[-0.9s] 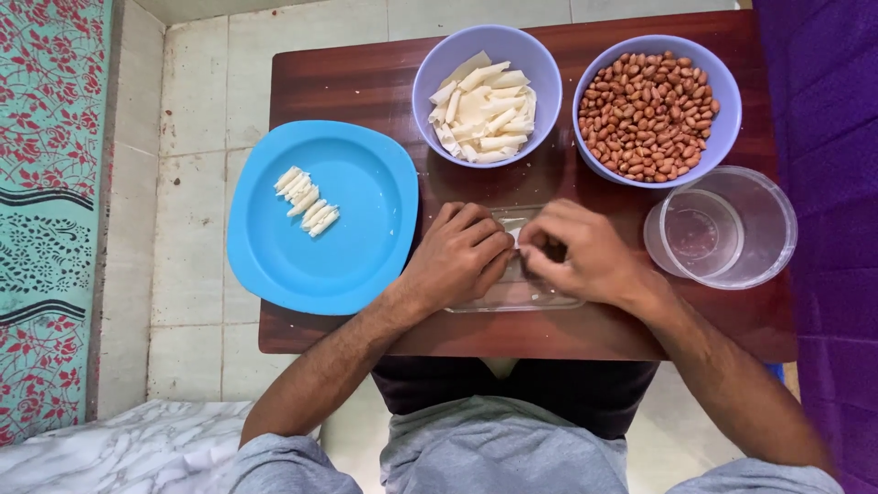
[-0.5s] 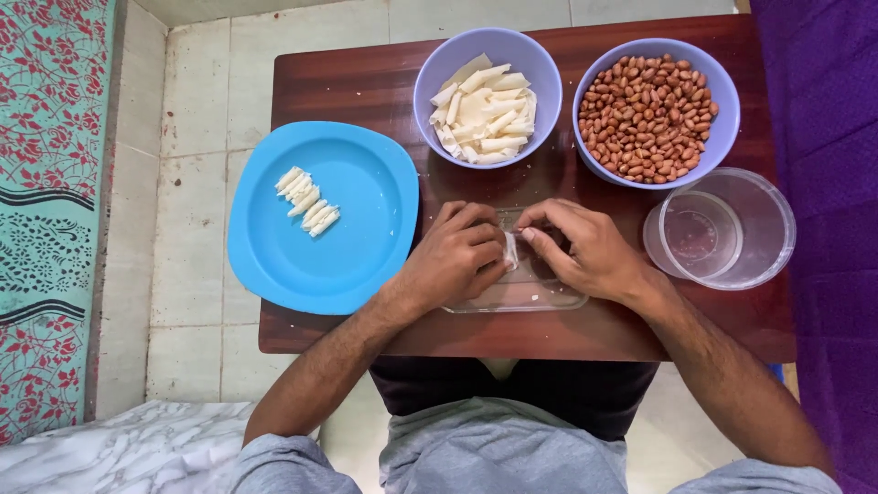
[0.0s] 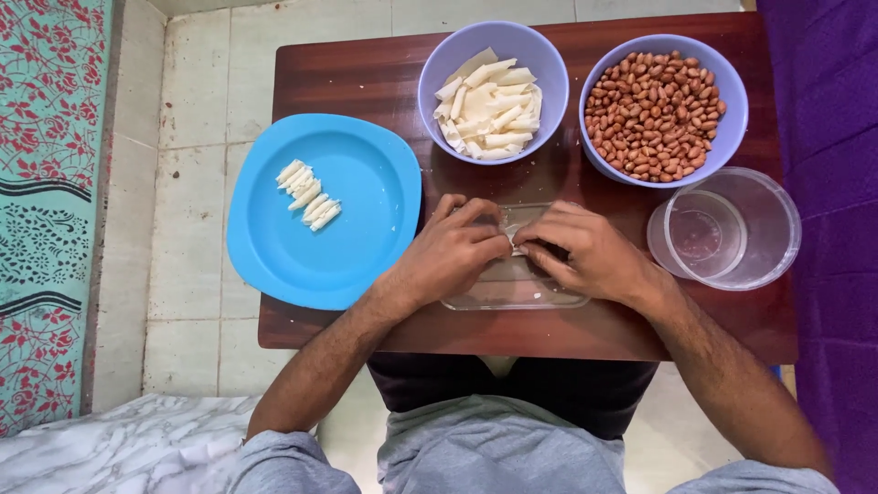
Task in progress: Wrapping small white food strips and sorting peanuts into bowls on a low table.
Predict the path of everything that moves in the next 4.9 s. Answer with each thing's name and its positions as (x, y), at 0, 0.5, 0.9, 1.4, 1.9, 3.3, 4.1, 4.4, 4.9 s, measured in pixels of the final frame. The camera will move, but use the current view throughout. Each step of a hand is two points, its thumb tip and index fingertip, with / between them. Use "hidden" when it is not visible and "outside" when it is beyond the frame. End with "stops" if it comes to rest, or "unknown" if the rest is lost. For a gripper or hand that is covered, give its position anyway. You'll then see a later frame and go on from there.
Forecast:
left hand: (494, 256)/(500, 255) (508, 258)/(502, 256) (506, 258)/(503, 255) (503, 260)/(504, 249) (508, 252)/(506, 251) stops

